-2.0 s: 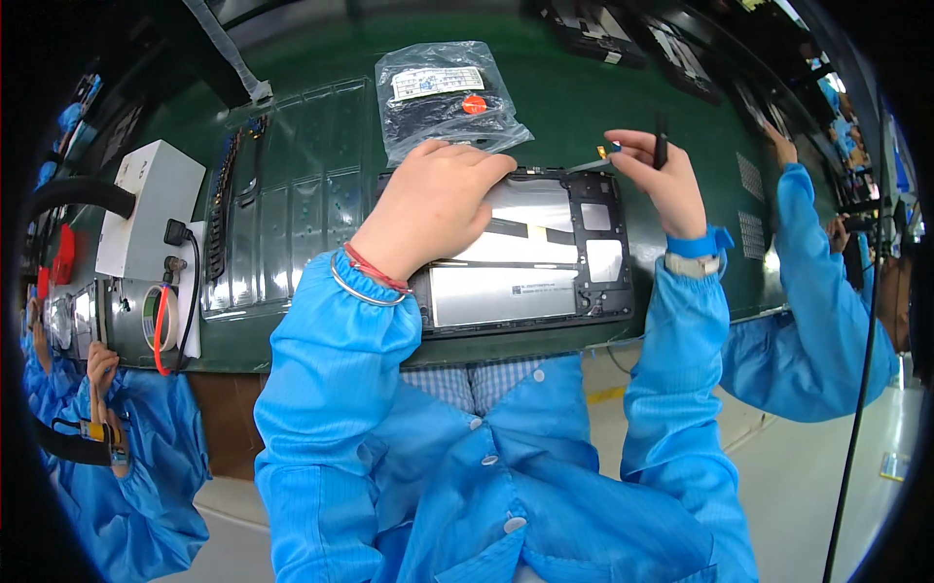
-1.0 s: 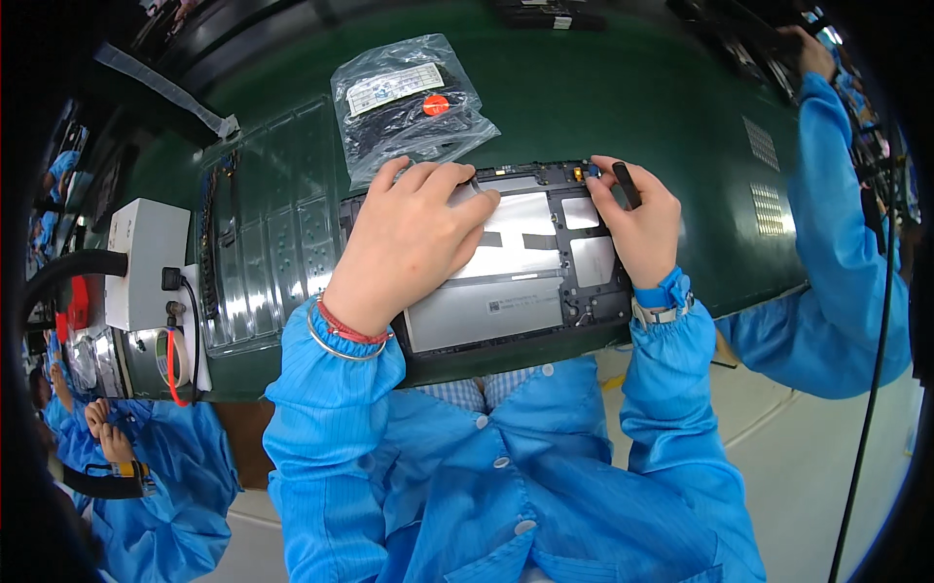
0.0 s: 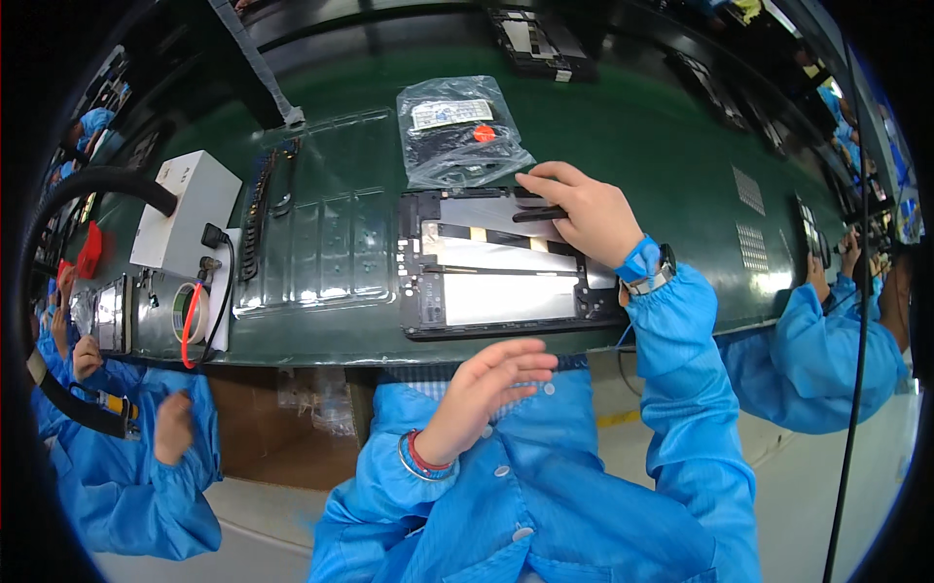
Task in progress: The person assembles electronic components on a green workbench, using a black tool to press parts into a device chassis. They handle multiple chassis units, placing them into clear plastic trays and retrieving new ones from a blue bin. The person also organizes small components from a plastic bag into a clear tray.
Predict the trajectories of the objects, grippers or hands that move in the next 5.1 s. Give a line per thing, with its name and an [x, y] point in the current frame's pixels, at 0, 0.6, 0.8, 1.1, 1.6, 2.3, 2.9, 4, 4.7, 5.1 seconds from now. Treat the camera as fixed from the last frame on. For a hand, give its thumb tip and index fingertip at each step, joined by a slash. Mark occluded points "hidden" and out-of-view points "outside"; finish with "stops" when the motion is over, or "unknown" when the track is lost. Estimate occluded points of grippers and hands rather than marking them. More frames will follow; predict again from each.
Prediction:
tablet chassis with screen: [511, 262] [500, 282] [512, 262] [714, 311] [619, 307] [612, 308] [619, 324] [483, 259] [573, 259] [607, 48]
black pointed tool: [540, 214] [527, 245] [571, 226] hidden hidden hidden hidden [516, 217] [652, 142] [705, 117]
black foam pad: [496, 335] [496, 335] [496, 335] [496, 335] [496, 335] [496, 335] [496, 335] [496, 335] [553, 360] [594, 92]
left hand: [519, 372]/[543, 348] [522, 350]/[530, 321] [562, 343]/[564, 326] [609, 384]/[641, 312] [549, 393]/[619, 358] [542, 390]/[610, 366] [550, 382]/[604, 378] [551, 315]/[564, 296] [459, 365]/[448, 336] [576, 231]/[588, 222]
right hand: [560, 213]/[526, 184] [543, 248]/[523, 219] [585, 222]/[555, 188] [630, 222]/[635, 167] [634, 236]/[648, 173] [632, 228]/[644, 162] [628, 224]/[639, 155] [541, 220]/[515, 194] [681, 297]/[677, 269] [683, 92]/[681, 99]

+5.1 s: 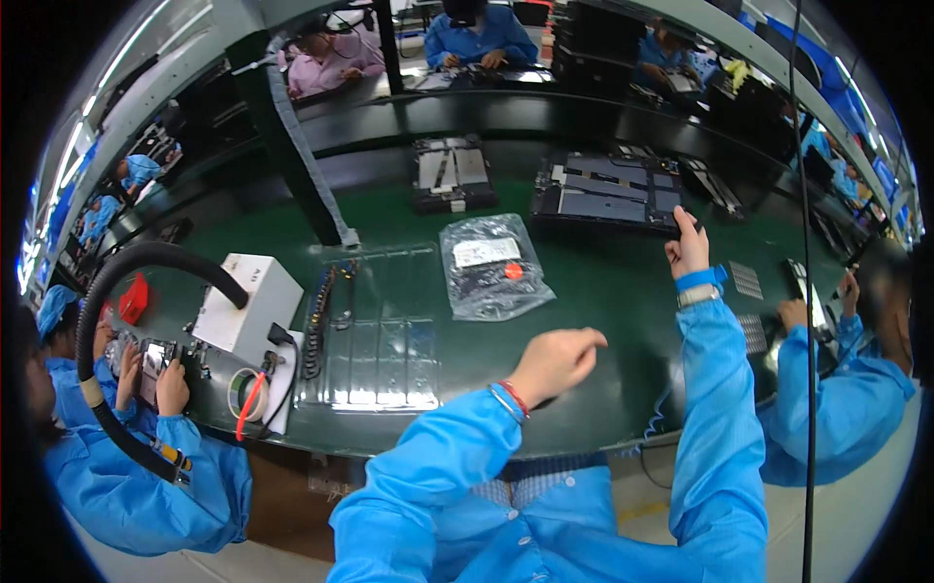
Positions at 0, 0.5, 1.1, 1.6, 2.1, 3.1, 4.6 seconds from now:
tablet chassis with screen: [609, 194] [545, 174] [396, 180] stops
black pointed tool: [698, 227] [650, 216] [588, 205] [552, 311] [546, 320] [537, 314] [533, 318]
left hand: [589, 354]/[598, 344] [602, 369]/[608, 361] [579, 331]/[573, 304] [553, 324]/[544, 291] [543, 324]/[547, 302] [538, 319]/[536, 290] [542, 321]/[542, 304]
right hand: [677, 209]/[677, 214] [611, 178]/[618, 190] [582, 215]/[581, 216] [546, 321]/[555, 300] [545, 329]/[543, 314] stops

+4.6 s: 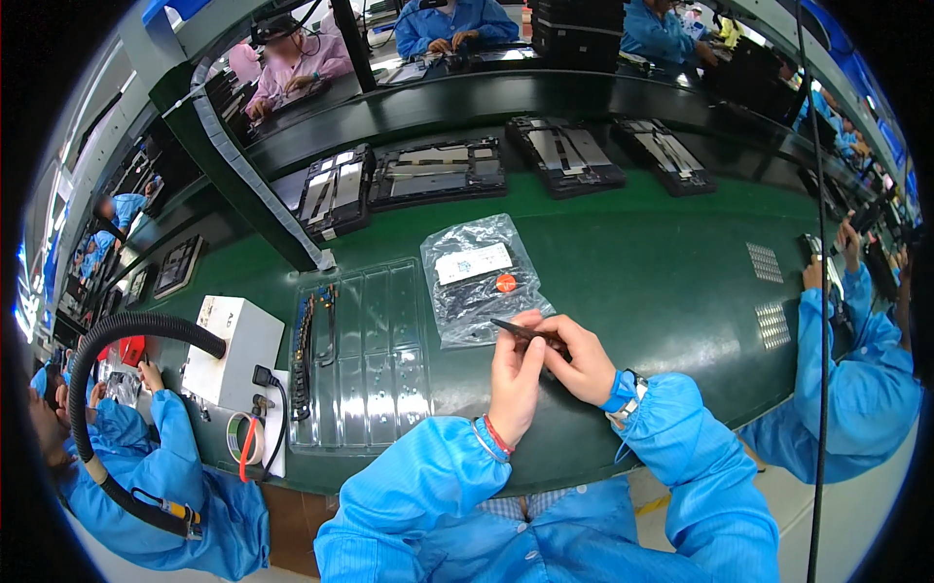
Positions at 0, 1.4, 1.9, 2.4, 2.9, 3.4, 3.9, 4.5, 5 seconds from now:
black pointed tool: [527, 334] [531, 328] [519, 326] [526, 342] [525, 340] [523, 341] [523, 340] [548, 305] [579, 281]
left hand: [536, 338]/[535, 317] [560, 331]/[549, 306] [549, 329]/[546, 310] [549, 335]/[542, 317] [543, 336]/[538, 317] [544, 336]/[539, 320] [542, 335]/[539, 320] [560, 378]/[526, 317] [527, 452]/[524, 414]
right hand: [539, 349]/[537, 326] [561, 333]/[562, 314] [563, 324]/[554, 324] [545, 344]/[542, 325] [543, 347]/[537, 326] [542, 349]/[536, 326] [544, 347]/[537, 325] [548, 311]/[553, 280] [576, 295]/[585, 277]

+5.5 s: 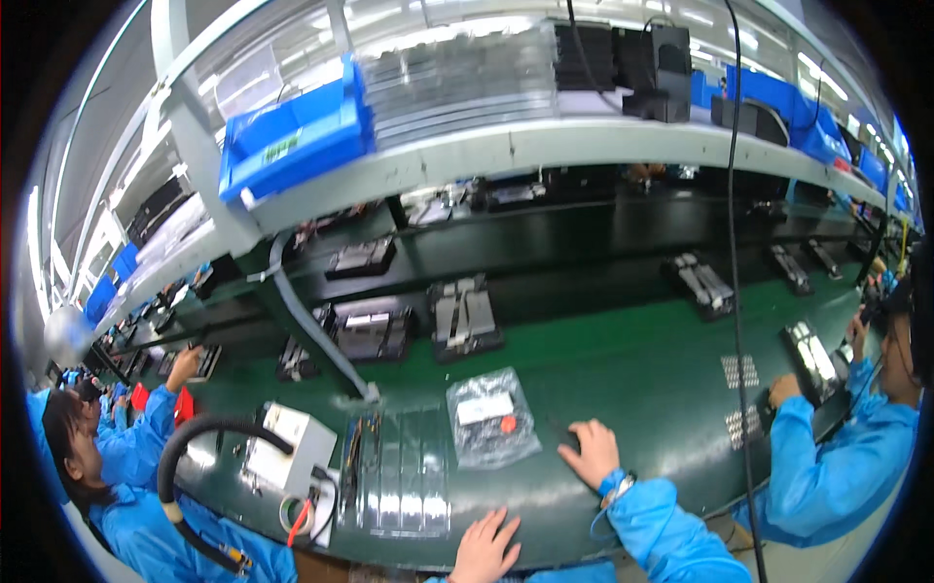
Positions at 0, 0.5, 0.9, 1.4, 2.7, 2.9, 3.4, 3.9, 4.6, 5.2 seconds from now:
empty clear plastic tray: [460, 44] [460, 44] [452, 47] [445, 42] [301, 90] [293, 106] [291, 85] stops
clear tray of flex cables: hidden hidden hidden hidden outside outside [443, 35] [450, 42] [448, 9] [448, 30]
left hand: [519, 544]/[519, 519] [406, 197]/[406, 163] [367, 83]/[351, 94] [364, 73]/[353, 83] [258, 153]/[236, 169] [251, 169]/[216, 175] [388, 72]/[377, 68] [402, 88]/[352, 64] [370, 56]/[320, 52] [327, 184]/[235, 163]
right hand: [566, 447]/[575, 430] [558, 168]/[542, 120] [533, 42]/[552, 59] [535, 27]/[547, 50] [355, 38]/[380, 50] [335, 62]/[373, 56] [533, 32]/[553, 51] [555, 52]/[561, 60] [621, 49]/[606, 59] [733, 121]/[699, 104]

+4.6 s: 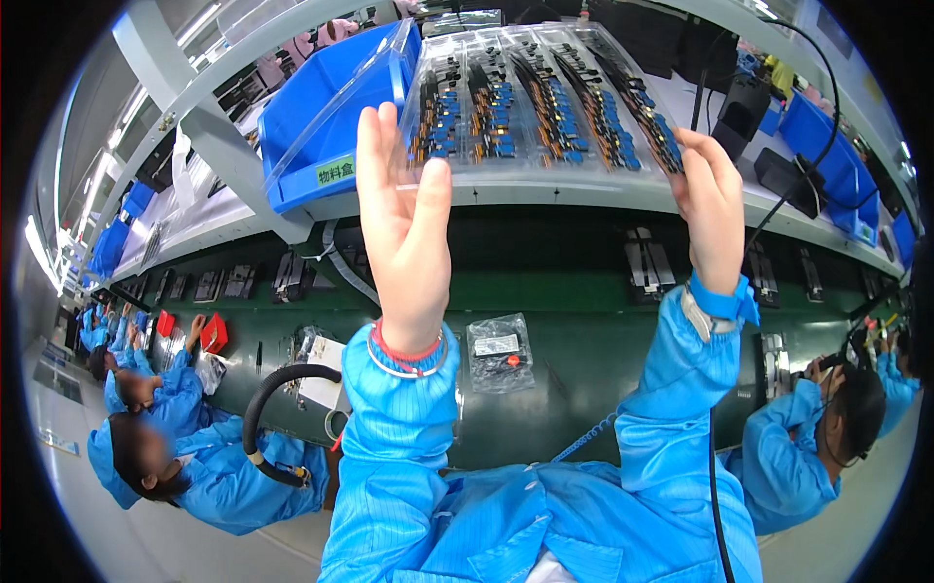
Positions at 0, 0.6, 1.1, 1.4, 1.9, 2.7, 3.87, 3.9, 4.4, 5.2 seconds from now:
clear tray of flex cables: [537, 105] [539, 248] [520, 356] [506, 349] [481, 361] [437, 382] [435, 397] [434, 397] [420, 383] [454, 353]
left hand: [450, 166]/[380, 111] [470, 402]/[358, 317] [437, 488]/[383, 400] [394, 384]/[435, 368] [383, 360]/[410, 352] [357, 386]/[372, 383] [400, 451]/[405, 446] [401, 452]/[406, 447] [414, 444]/[420, 443] [447, 360]/[442, 359]
right hand: [691, 151]/[673, 138] [730, 305]/[723, 257] [691, 407]/[685, 357] [631, 390]/[625, 360] [571, 340]/[558, 328] [513, 366]/[504, 357] [499, 367]/[491, 363] [495, 366]/[488, 361] [458, 350]/[463, 332] [552, 331]/[541, 318]

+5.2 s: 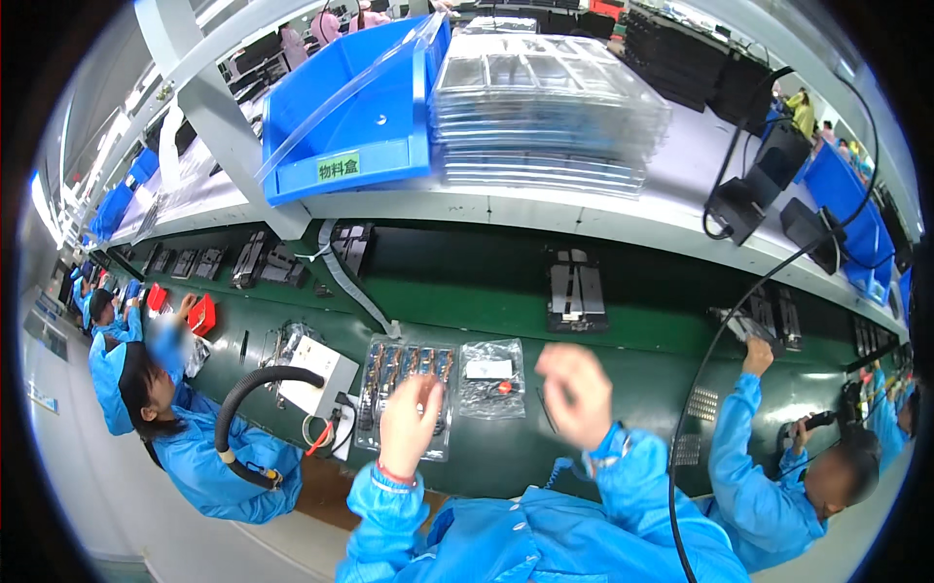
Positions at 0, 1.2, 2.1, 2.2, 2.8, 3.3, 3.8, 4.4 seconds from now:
empty clear plastic tray: [543, 73] [555, 57] [553, 45] [552, 50] [556, 57] [552, 57] [542, 53] [555, 60]
left hand: [436, 388]/[430, 385] [484, 75]/[484, 57] [480, 75]/[477, 59] [480, 76]/[478, 61] [508, 81]/[512, 54] [509, 76]/[537, 50] [514, 150]/[545, 104] [427, 102]/[448, 108]
right hand: [554, 376]/[545, 362] [642, 131]/[644, 111] [638, 137]/[641, 121] [640, 137]/[644, 114] [661, 111]/[681, 78] [675, 68]/[672, 59] [681, 66]/[681, 62] [707, 90]/[699, 84]

